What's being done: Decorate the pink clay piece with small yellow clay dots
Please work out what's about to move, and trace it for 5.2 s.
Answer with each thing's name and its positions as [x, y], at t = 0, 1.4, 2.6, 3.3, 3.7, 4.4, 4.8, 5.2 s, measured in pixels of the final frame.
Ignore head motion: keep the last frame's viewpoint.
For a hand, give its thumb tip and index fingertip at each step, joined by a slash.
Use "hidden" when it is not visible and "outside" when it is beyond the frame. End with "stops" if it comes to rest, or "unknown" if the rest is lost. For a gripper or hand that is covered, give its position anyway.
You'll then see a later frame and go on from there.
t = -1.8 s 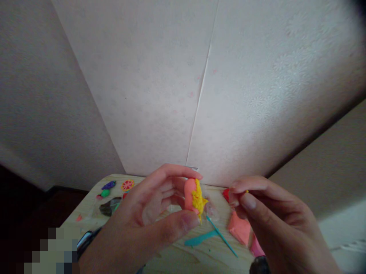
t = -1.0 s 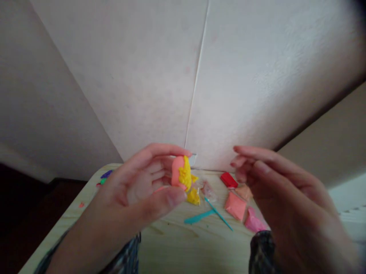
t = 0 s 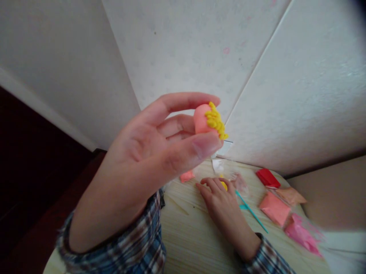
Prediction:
pink clay piece with yellow dots: [208, 121] [210, 130] [210, 132] [216, 134] stops
tiny yellow clay bit: hidden [302, 150] hidden hidden [321, 154] outside outside outside
left hand: [215, 134]/[223, 107] [230, 135]/[214, 116] [226, 141]/[210, 118] [231, 141]/[220, 120] [232, 139]/[223, 120] [225, 140]/[220, 119] [231, 139]/[217, 117] [238, 139]/[218, 119]
right hand: [208, 191]/[196, 187] [302, 140]/[287, 157] unknown

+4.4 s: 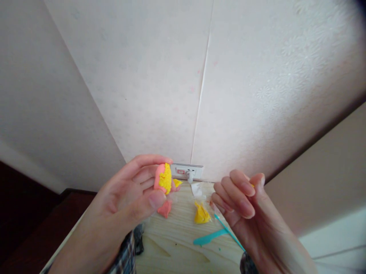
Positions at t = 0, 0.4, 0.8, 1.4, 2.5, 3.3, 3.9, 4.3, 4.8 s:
pink clay piece with yellow dots: [164, 178] [163, 178] [163, 178] [182, 189] [194, 198] [219, 204] [220, 211] [220, 215] [219, 215]
tiny yellow clay bit: [252, 186] [255, 192] [260, 194] [258, 190] hidden hidden hidden hidden hidden
left hand: [170, 183]/[168, 166] [171, 183]/[166, 165] [173, 184]/[166, 166] [193, 199]/[188, 175] [205, 214]/[205, 177] [217, 210]/[219, 190] [223, 214]/[235, 195] [218, 219]/[245, 206] [215, 219]/[232, 204]
right hand: [254, 173]/[248, 200] [246, 174]/[255, 211] [253, 176]/[265, 214] [255, 171]/[254, 205] [266, 206]/[250, 210] [249, 225]/[238, 219] [228, 226]/[223, 211] [219, 224]/[216, 191] [240, 216]/[229, 186]

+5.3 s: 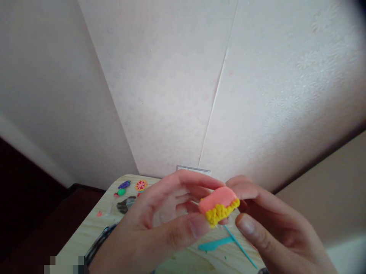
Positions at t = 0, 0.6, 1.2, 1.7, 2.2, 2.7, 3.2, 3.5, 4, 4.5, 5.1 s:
pink clay piece with yellow dots: [219, 205] [230, 205] [227, 206] [226, 205] [239, 213] [232, 204] [235, 206] [236, 206] [232, 209] [235, 213] [230, 208]
left hand: [223, 211]/[224, 189] [234, 217]/[237, 195] [231, 214]/[231, 193] [229, 217]/[229, 195] [235, 225]/[242, 199] [230, 214]/[241, 196] [233, 205]/[233, 196] [236, 213]/[241, 197] [229, 212]/[233, 194] [230, 215]/[240, 196] [225, 209]/[231, 193]
right hand: [236, 219]/[222, 214] [229, 207]/[226, 215] [233, 205]/[235, 220] [236, 204]/[233, 208] [256, 188]/[245, 195] unknown

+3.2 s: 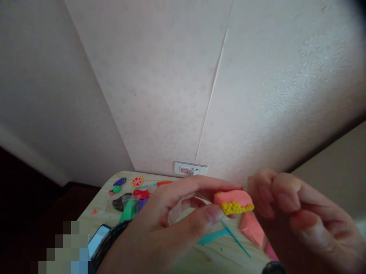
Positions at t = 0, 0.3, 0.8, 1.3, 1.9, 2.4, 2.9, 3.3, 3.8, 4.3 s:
pink clay piece with yellow dots: [233, 202] [234, 202] [230, 205] [233, 209] [228, 205] [229, 203] [229, 203] [231, 203] [231, 205] [235, 207]
left hand: [231, 201]/[231, 191] [235, 210]/[240, 192] [227, 209]/[231, 190] [228, 212]/[238, 192] [223, 206]/[229, 189] [229, 204]/[236, 191] [230, 203]/[238, 191] [233, 201]/[238, 190] [227, 202]/[235, 191] [232, 206]/[241, 196]
right hand: [297, 212]/[280, 222] [270, 213]/[252, 216] [247, 220]/[242, 216] [241, 225]/[242, 219] [256, 220]/[239, 219] [263, 219]/[245, 211] [255, 217]/[249, 214] [262, 217]/[245, 205] [238, 214]/[237, 219] [243, 217]/[240, 219]

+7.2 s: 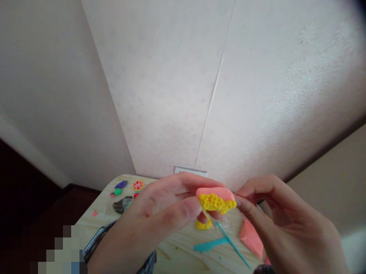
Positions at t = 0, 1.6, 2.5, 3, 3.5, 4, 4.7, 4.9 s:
pink clay piece with yellow dots: [216, 199] [224, 203] [230, 211] [231, 211] [233, 213] [235, 217] [236, 214] [235, 208]
tiny yellow clay bit: hidden [254, 214] hidden hidden hidden [277, 198] hidden hidden
left hand: [211, 195]/[223, 191] [230, 205]/[233, 194] [241, 215]/[243, 201] [236, 222]/[246, 209] [236, 218]/[245, 205] [232, 225]/[250, 202] [236, 222]/[242, 199] [233, 212]/[244, 193]
right hand: [232, 194]/[236, 203] [313, 241]/[273, 233] [247, 228]/[249, 224] [248, 227]/[244, 223] [242, 217]/[240, 210] [307, 210]/[275, 191] [309, 225]/[283, 211] [276, 214]/[262, 193]

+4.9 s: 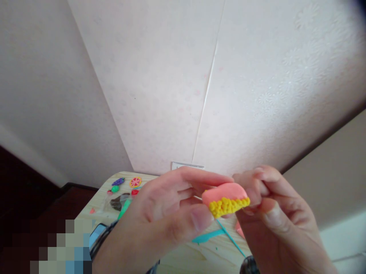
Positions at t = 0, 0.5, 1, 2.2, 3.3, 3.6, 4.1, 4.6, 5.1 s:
pink clay piece with yellow dots: [226, 199] [241, 198] [229, 187] [227, 201] [206, 194] [221, 212] [193, 198] [195, 198] [199, 205]
left hand: [224, 204]/[235, 185] [250, 205]/[254, 188] [230, 188]/[234, 175] [231, 205]/[247, 197] [205, 201]/[210, 184] [210, 224]/[219, 208] [190, 197]/[196, 194] [193, 200]/[198, 197] [197, 208]/[202, 203]
right hand: [266, 204]/[253, 184] [255, 191]/[254, 163] [269, 191]/[271, 166] [242, 204]/[237, 222] unknown

